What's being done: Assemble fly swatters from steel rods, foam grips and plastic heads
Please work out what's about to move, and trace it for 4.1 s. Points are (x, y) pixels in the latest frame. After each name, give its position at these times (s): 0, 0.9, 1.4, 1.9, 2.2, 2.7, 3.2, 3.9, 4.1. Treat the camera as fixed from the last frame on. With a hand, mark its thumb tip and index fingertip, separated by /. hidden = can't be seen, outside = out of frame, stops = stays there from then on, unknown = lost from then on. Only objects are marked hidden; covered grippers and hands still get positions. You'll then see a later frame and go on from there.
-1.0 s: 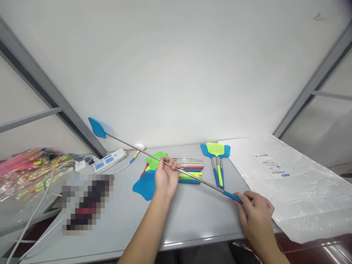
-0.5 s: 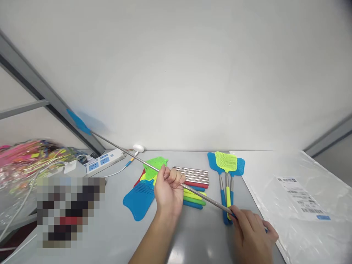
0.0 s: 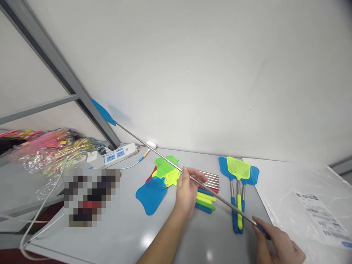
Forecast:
blue telescopic fly swatter: (173, 166) (150, 190) (171, 203) (183, 217) (155, 210) (135, 222) (136, 219) (266, 208) (267, 200)
left hand: (184, 167)/(197, 174) (82, 153)/(92, 153) (65, 163)/(77, 159) (142, 194)/(155, 191) (118, 196)/(128, 194) (102, 192)/(113, 184) (129, 199)/(145, 188) (205, 224)/(210, 219) (188, 226)/(196, 226)
right hand: (254, 229)/(254, 219) (262, 234)/(265, 241) unknown

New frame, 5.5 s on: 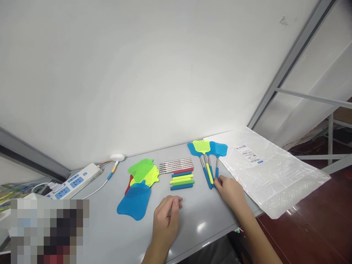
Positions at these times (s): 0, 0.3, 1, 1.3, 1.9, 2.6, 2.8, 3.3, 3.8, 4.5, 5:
blue plastic swatter head: (135, 202) (135, 202) (133, 205) (118, 216) (115, 215) stops
yellow foam grip: (183, 177) (183, 177) (183, 177) (180, 181) (178, 163) (173, 158) (175, 154) (189, 166) (210, 185) (208, 189) (206, 188)
telescopic steel rod: hidden hidden hidden hidden hidden (169, 162) (172, 164) (183, 172) (199, 184) (195, 188) (195, 189)
blue foam grip: (181, 187) (181, 187) (181, 187) (181, 187) (185, 201) (191, 217) (193, 219) (184, 191) (180, 196) stops
green plastic swatter head: (141, 169) (141, 169) (141, 169) (141, 169) (141, 169) (141, 169) (141, 169) (141, 169) (141, 169) (141, 169) (136, 177)
left hand: (177, 202)/(182, 204) (175, 201)/(181, 204) (142, 218)/(143, 204) (132, 229)/(129, 217) (170, 193)/(173, 191) (192, 220)/(183, 203) (197, 224)/(189, 208) (187, 194)/(182, 191) (166, 186)/(164, 183) (152, 187)/(152, 187) (157, 184)/(157, 187)
right hand: (216, 178)/(221, 189) (217, 177)/(221, 189) (183, 190)/(183, 188) (178, 181)/(179, 183) (173, 165)/(173, 163) (168, 164)/(169, 159) (172, 156)/(173, 154) unknown

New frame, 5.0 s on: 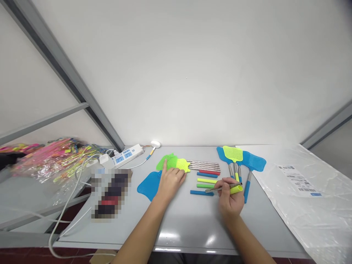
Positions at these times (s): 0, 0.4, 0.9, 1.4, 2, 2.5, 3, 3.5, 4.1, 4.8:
yellow foam grip: (232, 194) (231, 193) (229, 195) (215, 194) (197, 208) (188, 225) (190, 257) outside outside hidden
telescopic steel rod: (221, 190) (221, 191) (218, 193) (210, 194) (192, 203) (168, 226) outside outside outside hidden
yellow plastic swatter head: (177, 164) (175, 157) (171, 221) (167, 208) (154, 212) (161, 212) stops
yellow plastic swatter head: (184, 166) (187, 174) stops
left hand: (184, 173)/(184, 176) (166, 160)/(168, 156) (166, 196)/(173, 195) (191, 204)/(194, 192) (174, 214)/(177, 200) (159, 231)/(172, 226) outside outside outside unknown

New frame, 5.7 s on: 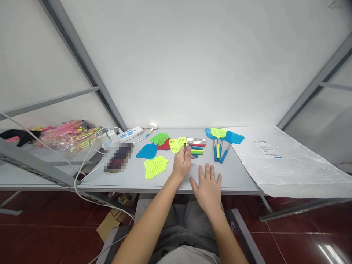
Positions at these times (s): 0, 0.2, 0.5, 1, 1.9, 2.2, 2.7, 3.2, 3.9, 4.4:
yellow foam grip: hidden hidden hidden (145, 183) (151, 227) hidden hidden hidden hidden hidden
telescopic steel rod: (184, 153) (186, 156) (193, 164) (135, 166) (164, 193) (185, 200) (187, 197) (184, 199) (177, 204) (179, 195)
yellow plastic swatter head: (156, 166) (156, 166) (156, 166) (156, 166) (204, 172) (207, 172) (209, 170) (210, 172) (205, 176) (205, 173)
left hand: (190, 148)/(191, 156) (190, 152)/(191, 160) (195, 157)/(191, 163) (133, 161)/(144, 166) (167, 190)/(174, 185) (187, 199)/(193, 193) (187, 203)/(194, 191) (182, 206)/(190, 190) (176, 209)/(185, 198) (180, 201)/(185, 189)

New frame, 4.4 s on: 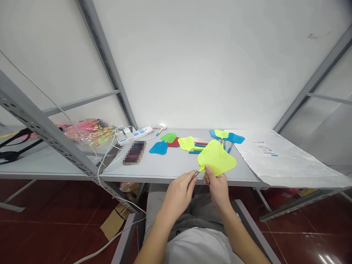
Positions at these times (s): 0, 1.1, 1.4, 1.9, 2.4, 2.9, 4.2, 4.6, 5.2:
yellow foam grip: hidden (178, 158) (180, 156) hidden hidden hidden (163, 159) (156, 161) (158, 154)
telescopic steel rod: (195, 177) (193, 152) (193, 149) (188, 153) (198, 149) (202, 143) (215, 143) (217, 144) (222, 139)
yellow plastic swatter head: (216, 158) (208, 130) (205, 128) (199, 131) (216, 122) (220, 116) (243, 111) (250, 110) hidden
left hand: (196, 180)/(199, 173) (169, 150)/(175, 153) (181, 152)/(183, 155) (188, 152)/(191, 158) (188, 156)/(185, 164) (188, 151)/(188, 156) (188, 156)/(183, 161) (176, 160)/(170, 165) (178, 152)/(173, 161)
right hand: (207, 166)/(209, 178) (206, 144)/(204, 147) (200, 144)/(200, 146) (189, 151)/(188, 155) (207, 139)/(207, 142) (196, 145)/(192, 149) (200, 145)/(196, 152) (229, 136)/(229, 140) (210, 141)/(206, 146)

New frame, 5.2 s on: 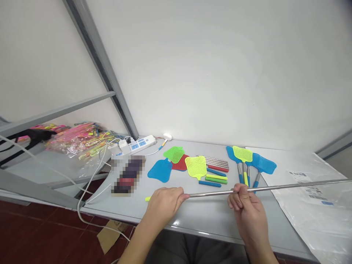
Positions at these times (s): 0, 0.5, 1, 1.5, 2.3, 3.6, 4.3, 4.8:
yellow foam grip: (157, 198) (154, 198) (130, 188) (121, 172) (123, 170) (158, 192) (147, 184) (132, 186)
telescopic steel rod: (261, 189) (257, 191) (240, 201) (215, 188) (207, 183) (256, 197) (219, 186) (197, 188)
yellow plastic swatter head: hidden hidden outside outside (336, 194) hidden (309, 185) (272, 187)
left hand: (187, 194)/(178, 203) (164, 190)/(159, 201) (169, 182)/(176, 186) (159, 172)/(165, 183) (150, 170)/(152, 176) (172, 182)/(180, 193) (153, 176)/(155, 182) (126, 179)/(128, 186)
right hand: (239, 188)/(231, 192) (244, 188)/(237, 192) (216, 193)/(210, 195) (233, 187)/(226, 189) (255, 185)/(253, 186) (246, 192)/(239, 196) (266, 182)/(258, 183) (269, 183)/(248, 187)

